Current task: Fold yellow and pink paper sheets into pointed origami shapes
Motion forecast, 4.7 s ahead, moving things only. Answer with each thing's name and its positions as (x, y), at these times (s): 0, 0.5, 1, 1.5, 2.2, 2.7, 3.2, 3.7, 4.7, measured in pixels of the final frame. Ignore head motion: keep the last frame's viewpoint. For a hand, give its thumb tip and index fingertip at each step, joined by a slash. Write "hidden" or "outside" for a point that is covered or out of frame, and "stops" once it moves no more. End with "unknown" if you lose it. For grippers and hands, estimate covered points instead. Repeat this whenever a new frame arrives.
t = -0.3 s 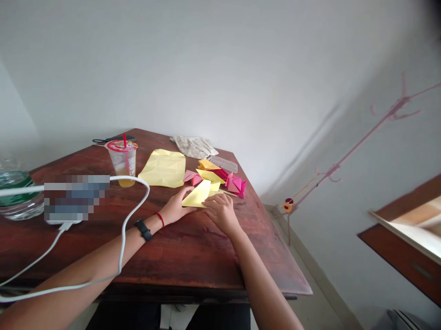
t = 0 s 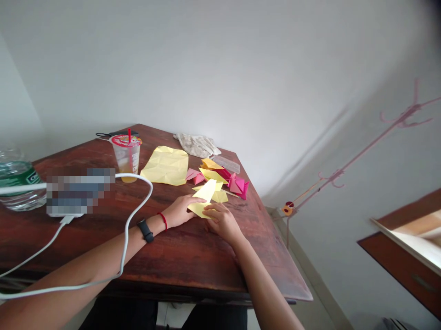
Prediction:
partly folded pale yellow paper: (202, 199) (205, 192) (191, 214) stops
left hand: (198, 213)/(207, 201) (206, 213)/(206, 192) (184, 235)/(183, 237) (187, 238)/(196, 237) (185, 231)/(197, 226) (188, 245)/(192, 240) (185, 240)/(182, 244) (186, 240)/(189, 239) (178, 244)/(190, 233)
right hand: (209, 217)/(200, 216) (208, 213)/(202, 207) (199, 234)/(195, 232) (203, 217)/(203, 220) (201, 212)/(201, 209) (209, 218)/(207, 211) (209, 223)/(207, 217) (201, 218)/(201, 218) (202, 216)/(201, 216)

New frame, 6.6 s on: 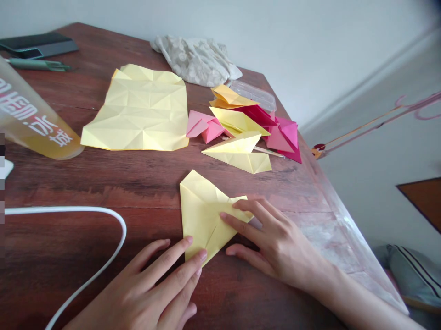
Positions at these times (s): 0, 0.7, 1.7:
left hand: (197, 299)/(206, 276) (187, 299)/(199, 285) (201, 292)/(210, 279)

